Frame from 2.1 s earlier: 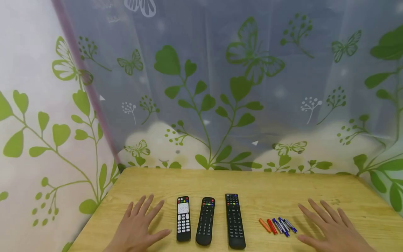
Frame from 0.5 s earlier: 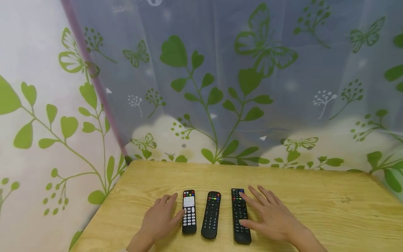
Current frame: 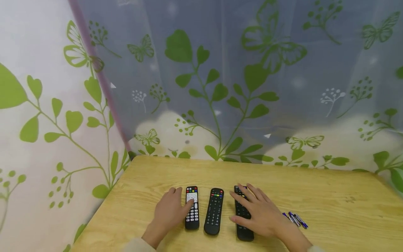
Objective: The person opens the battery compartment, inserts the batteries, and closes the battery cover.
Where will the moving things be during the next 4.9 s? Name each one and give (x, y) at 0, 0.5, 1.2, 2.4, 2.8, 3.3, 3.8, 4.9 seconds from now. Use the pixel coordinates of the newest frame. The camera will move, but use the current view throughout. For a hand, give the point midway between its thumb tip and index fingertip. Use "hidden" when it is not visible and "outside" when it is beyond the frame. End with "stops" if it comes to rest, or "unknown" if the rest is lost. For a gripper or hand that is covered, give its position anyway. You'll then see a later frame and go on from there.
black remote with white buttons: (192, 208) (192, 208) (191, 207) (189, 209) (190, 202) (193, 198) (203, 194) (213, 195)
left hand: (188, 192) (191, 196) (193, 200) (193, 198) (194, 193) (197, 187) (206, 184) (216, 182)

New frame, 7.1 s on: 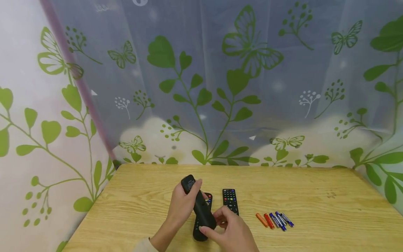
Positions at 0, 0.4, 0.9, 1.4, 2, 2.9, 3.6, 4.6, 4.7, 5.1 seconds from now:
black remote with white buttons: (199, 202) (196, 201) (196, 204) (197, 205) (196, 204) (198, 206) (194, 205) (193, 207) stops
left hand: (201, 180) (197, 179) (198, 182) (199, 183) (198, 183) (203, 186) (194, 184) stops
right hand: (206, 217) (208, 211) (209, 219) (203, 215) stops

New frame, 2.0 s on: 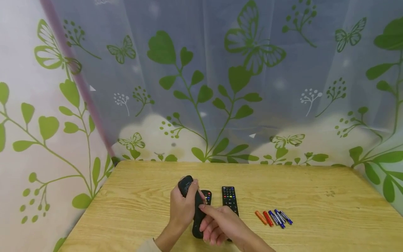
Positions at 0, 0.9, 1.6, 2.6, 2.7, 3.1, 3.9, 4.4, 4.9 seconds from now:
black remote with white buttons: (196, 202) (198, 204) (194, 203) (193, 204) (193, 204) (193, 207) (192, 207) (192, 206) (188, 206)
black battery cover: (200, 214) hidden (200, 215) (201, 215) (200, 215) (202, 215) (222, 205) (271, 188) (314, 194)
left hand: (198, 181) (203, 184) (194, 182) (194, 182) (194, 182) (194, 184) (191, 183) (190, 178) (187, 178)
right hand: (202, 213) (203, 213) (204, 212) (199, 209) (199, 209) (201, 211) (221, 197) (267, 180) (306, 186)

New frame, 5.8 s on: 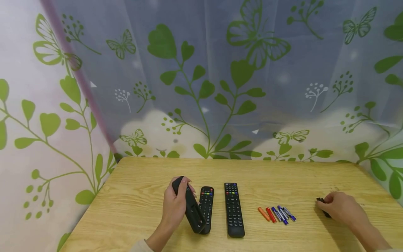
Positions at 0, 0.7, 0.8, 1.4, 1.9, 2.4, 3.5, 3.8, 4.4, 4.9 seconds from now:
orange battery: (264, 214) (264, 214) (264, 214) (264, 214) (262, 213) (260, 211) (213, 222) (204, 224) (198, 223) (199, 228)
right hand: (312, 200) (308, 197) (305, 195) (261, 201) (257, 207) (259, 211) (211, 218) (202, 221) (197, 222) (197, 226)

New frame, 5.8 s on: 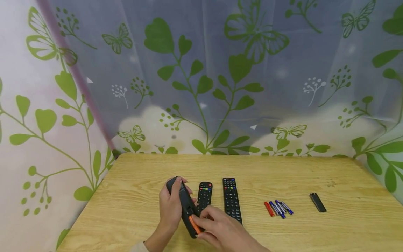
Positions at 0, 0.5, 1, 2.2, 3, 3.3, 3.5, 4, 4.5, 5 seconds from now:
right hand: (194, 222) (195, 220) (194, 217) (195, 213) (194, 211) (196, 206) (205, 203) (250, 190) (261, 200) (262, 203)

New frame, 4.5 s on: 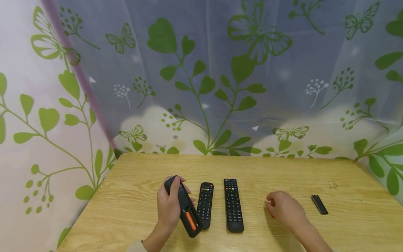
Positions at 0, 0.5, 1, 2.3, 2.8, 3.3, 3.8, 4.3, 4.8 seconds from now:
red battery: hidden hidden (270, 206) (244, 212) (223, 214) (212, 216) (210, 219) (210, 221) (202, 222)
right hand: (262, 202) (263, 204) (263, 204) (238, 201) (218, 211) (209, 213) (206, 214) (201, 218) (197, 217)

